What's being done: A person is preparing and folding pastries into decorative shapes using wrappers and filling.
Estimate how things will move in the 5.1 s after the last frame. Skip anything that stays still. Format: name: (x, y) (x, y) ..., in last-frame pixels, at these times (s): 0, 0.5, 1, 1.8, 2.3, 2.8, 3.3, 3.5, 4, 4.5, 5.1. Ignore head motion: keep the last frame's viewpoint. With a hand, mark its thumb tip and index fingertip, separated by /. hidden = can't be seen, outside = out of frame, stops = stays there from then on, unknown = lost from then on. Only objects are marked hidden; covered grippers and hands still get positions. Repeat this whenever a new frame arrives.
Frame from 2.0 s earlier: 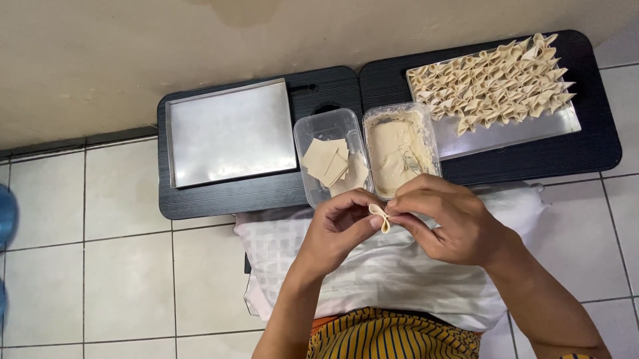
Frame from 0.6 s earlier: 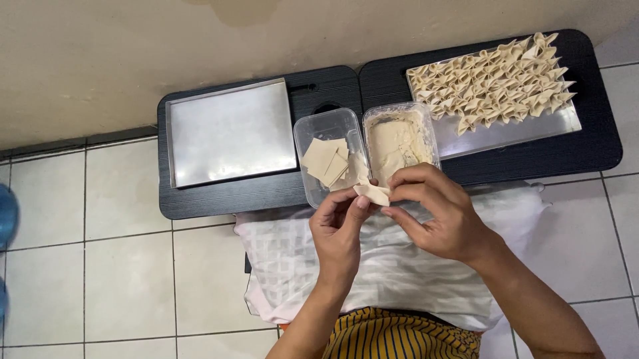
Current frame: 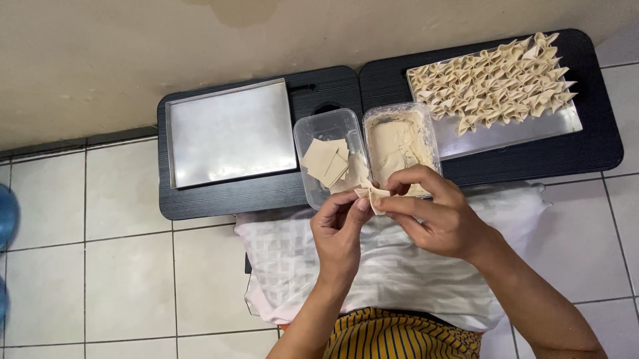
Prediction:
flower-shaped folded dumpling: (372, 196) (372, 199) (372, 207) (375, 217) (374, 225) (375, 230) (377, 229) (373, 226) stops
left hand: (364, 202)/(363, 198) (362, 206)/(362, 203) (366, 216)/(363, 212) (375, 230)/(367, 219) (380, 233)/(364, 226) (381, 236)/(366, 231) (378, 237)/(368, 228) (372, 231)/(361, 227) (372, 231)/(364, 225) (370, 231)/(364, 224) (367, 225)/(365, 221)
right hand: (386, 206)/(378, 206) (383, 204)/(382, 198) (380, 206)/(383, 199) (381, 213)/(386, 203) (381, 216)/(382, 212) (388, 223)/(385, 215) (387, 231)/(394, 222) (395, 256)/(395, 229) (384, 245)/(385, 226) (385, 243)/(384, 226) (375, 228)/(377, 219)

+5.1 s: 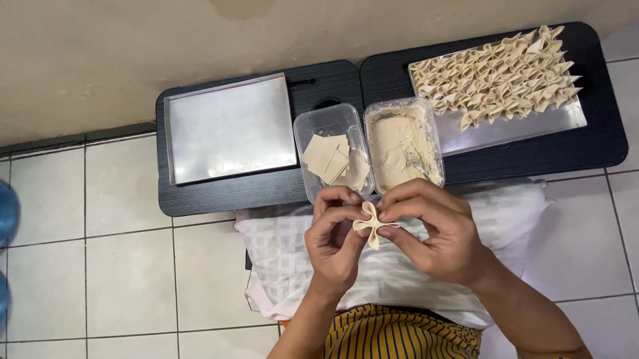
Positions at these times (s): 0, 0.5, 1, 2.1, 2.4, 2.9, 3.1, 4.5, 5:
flower-shaped folded dumpling: (373, 224) (375, 227) (376, 229) (401, 211) (426, 191) (489, 106) (458, 116) (463, 116) (464, 111)
left hand: (368, 224)/(367, 219) (374, 228)/(371, 222) (373, 229)/(372, 223) (397, 210)/(397, 199) (396, 197)/(399, 182) (376, 200)/(384, 192) (376, 196)/(384, 194) (367, 198)/(376, 195) (366, 198)/(375, 195)
right hand: (377, 227)/(379, 218) (379, 229)/(383, 224) (377, 229)/(385, 224) (414, 205)/(405, 202) (440, 183)/(437, 182) (507, 103)/(508, 97) (469, 108)/(471, 105) (458, 140)/(457, 130) (462, 134)/(463, 121)

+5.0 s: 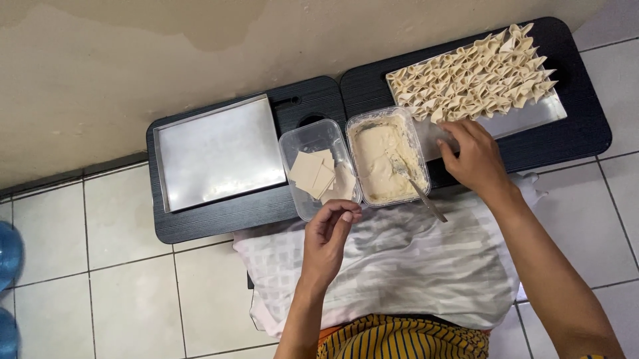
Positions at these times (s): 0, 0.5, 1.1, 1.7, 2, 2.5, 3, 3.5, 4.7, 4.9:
flower-shaped folded dumpling: (439, 117) (431, 118) (425, 115) (429, 120) (428, 118) (430, 118) stops
left hand: (349, 212)/(358, 209) (350, 213)/(358, 209) (348, 214)/(357, 210) (348, 215)/(356, 211) (348, 215)/(356, 212) (348, 216)/(355, 212) (347, 215)/(354, 211) (345, 216)/(353, 213) (311, 184)/(291, 168) (309, 186)/(294, 170)
right hand: (440, 139)/(440, 126) (429, 142)/(426, 135) (428, 118)/(429, 112) (438, 123)/(441, 118) (444, 120)/(443, 118) (447, 113)/(447, 111) (438, 138)/(432, 130) (437, 139)/(438, 132) (390, 181)/(382, 173) (421, 188)/(415, 171)

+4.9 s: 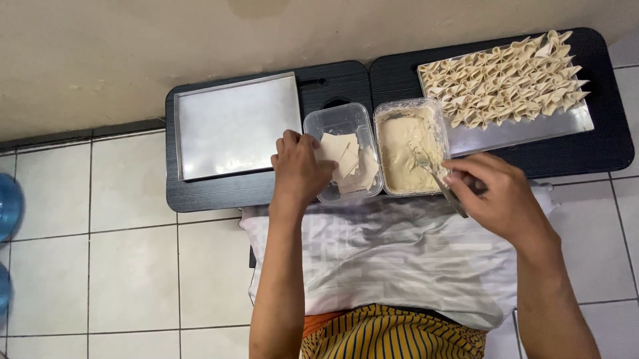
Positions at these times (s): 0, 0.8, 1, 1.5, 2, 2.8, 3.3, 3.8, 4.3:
metal fork: (440, 182) (439, 181) (440, 179) (453, 162) (471, 161) (465, 154) (468, 154) (471, 150) (478, 147)
square pastry wrapper: (332, 151) (335, 148) (335, 148) (333, 151) (351, 170) (368, 187) (367, 187) stops
left hand: (331, 168)/(317, 151) (326, 165)/(324, 132) (321, 168)/(331, 135) (333, 157)/(329, 146) (351, 164)/(353, 171) (365, 177)/(369, 182) (364, 180)/(367, 183) (364, 178)/(368, 187) (360, 176)/(366, 183)
right hand: (450, 180)/(446, 163) (446, 214)/(451, 181) (451, 205)/(449, 186) (467, 167)/(459, 164) (495, 163)/(478, 162) (498, 154)/(481, 152) (479, 160)/(473, 153) (497, 141)/(476, 145) (507, 138)/(488, 144)

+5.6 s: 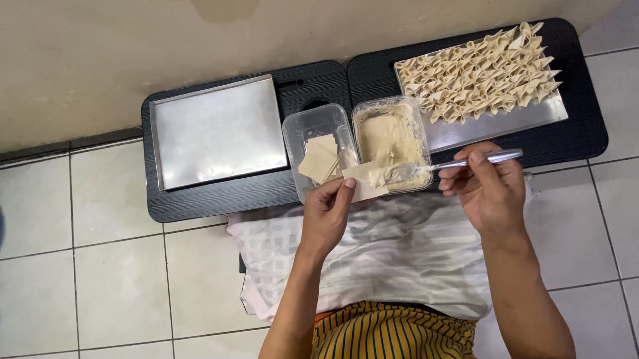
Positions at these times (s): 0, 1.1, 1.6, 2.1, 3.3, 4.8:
metal fork: (449, 165) (439, 187) (434, 198) (435, 203) (437, 195) (438, 204)
square pastry wrapper: (365, 182) (349, 181) (351, 178) (349, 179) (352, 178) (354, 186)
left hand: (351, 183)/(348, 207) (341, 192)/(355, 208) (345, 195)/(356, 187) (338, 191)/(353, 201) (348, 194)/(364, 187) (341, 184)/(345, 213)
right hand: (477, 155)/(463, 156) (463, 192)/(456, 188) (451, 209)/(441, 199) (446, 214)/(435, 208) (463, 207)/(444, 198) (456, 212)/(441, 206)

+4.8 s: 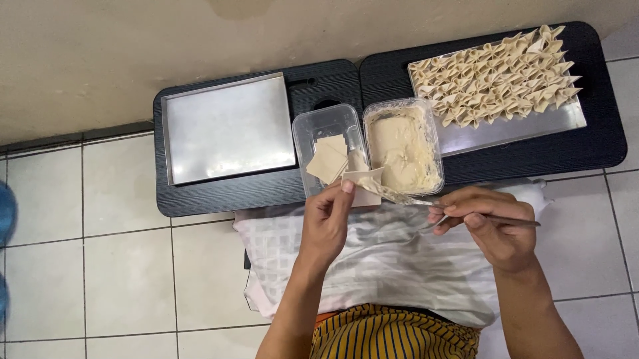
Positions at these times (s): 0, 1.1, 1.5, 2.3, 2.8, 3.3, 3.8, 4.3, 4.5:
metal fork: (447, 207) (459, 204) (457, 196) (455, 208) (461, 204) (459, 210) (464, 213) (460, 214) (458, 215)
square pastry wrapper: (362, 186) (375, 182) (373, 184) (367, 186) (365, 183) (370, 194) (375, 192) (379, 187) (379, 188)
left hand: (350, 184)/(352, 213) (359, 195)/(371, 192) (355, 190)/(378, 193) (347, 191)/(371, 194) (351, 196)/(372, 190) (358, 193)/(370, 210) (362, 195)/(367, 217) (368, 198)/(383, 203) (363, 195)/(382, 202)
right hand: (466, 216)/(451, 210) (476, 219)/(461, 207) (481, 209)/(464, 201) (471, 216)/(457, 208) (470, 219)/(460, 200) (468, 220)/(458, 212) (477, 225)/(460, 212) (467, 233)/(461, 220) (470, 237)/(457, 221)

